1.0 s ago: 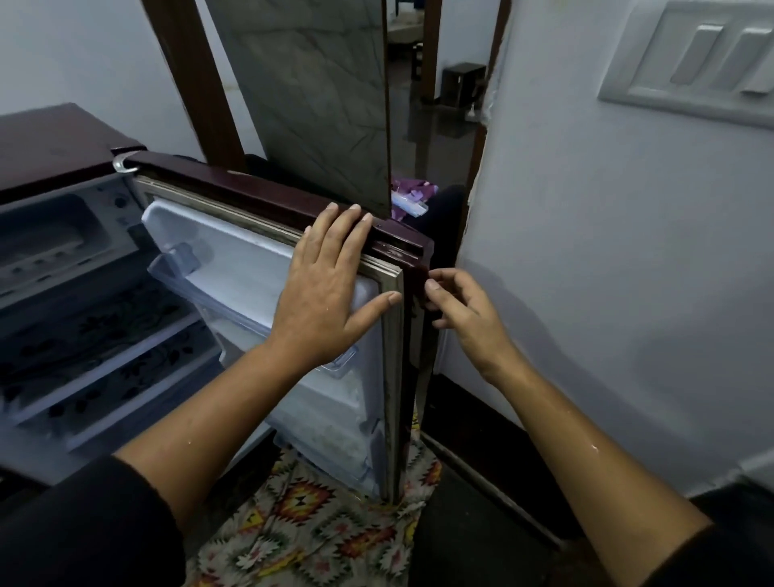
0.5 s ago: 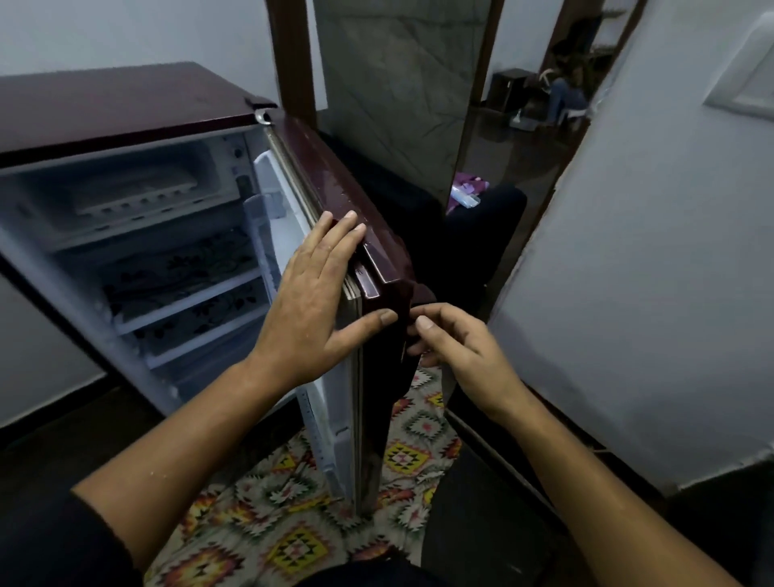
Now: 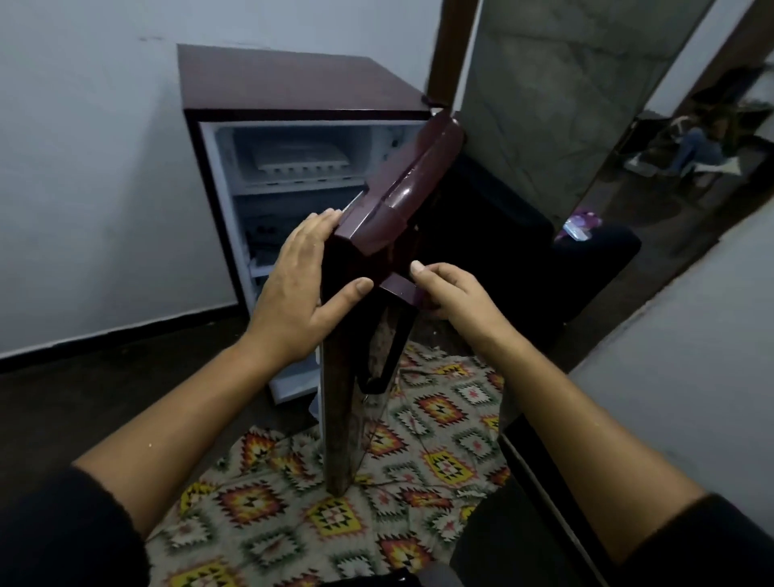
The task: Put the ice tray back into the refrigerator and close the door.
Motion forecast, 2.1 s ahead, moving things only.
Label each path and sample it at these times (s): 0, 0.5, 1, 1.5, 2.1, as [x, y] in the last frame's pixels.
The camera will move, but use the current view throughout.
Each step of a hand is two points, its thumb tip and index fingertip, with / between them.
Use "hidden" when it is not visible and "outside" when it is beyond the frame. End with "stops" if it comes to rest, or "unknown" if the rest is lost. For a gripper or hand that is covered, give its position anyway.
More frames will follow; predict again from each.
maroon refrigerator door: [377, 297] [334, 243] [334, 209] [335, 204] [342, 204]
left hand: [365, 276]/[332, 213] [252, 206]/[202, 158] [211, 163]/[162, 135] [205, 153]/[160, 131] [217, 96]/[209, 101]
right hand: [414, 264]/[408, 287] [275, 224]/[275, 266] [238, 182]/[235, 226] [225, 171]/[237, 210] [249, 97]/[269, 126]

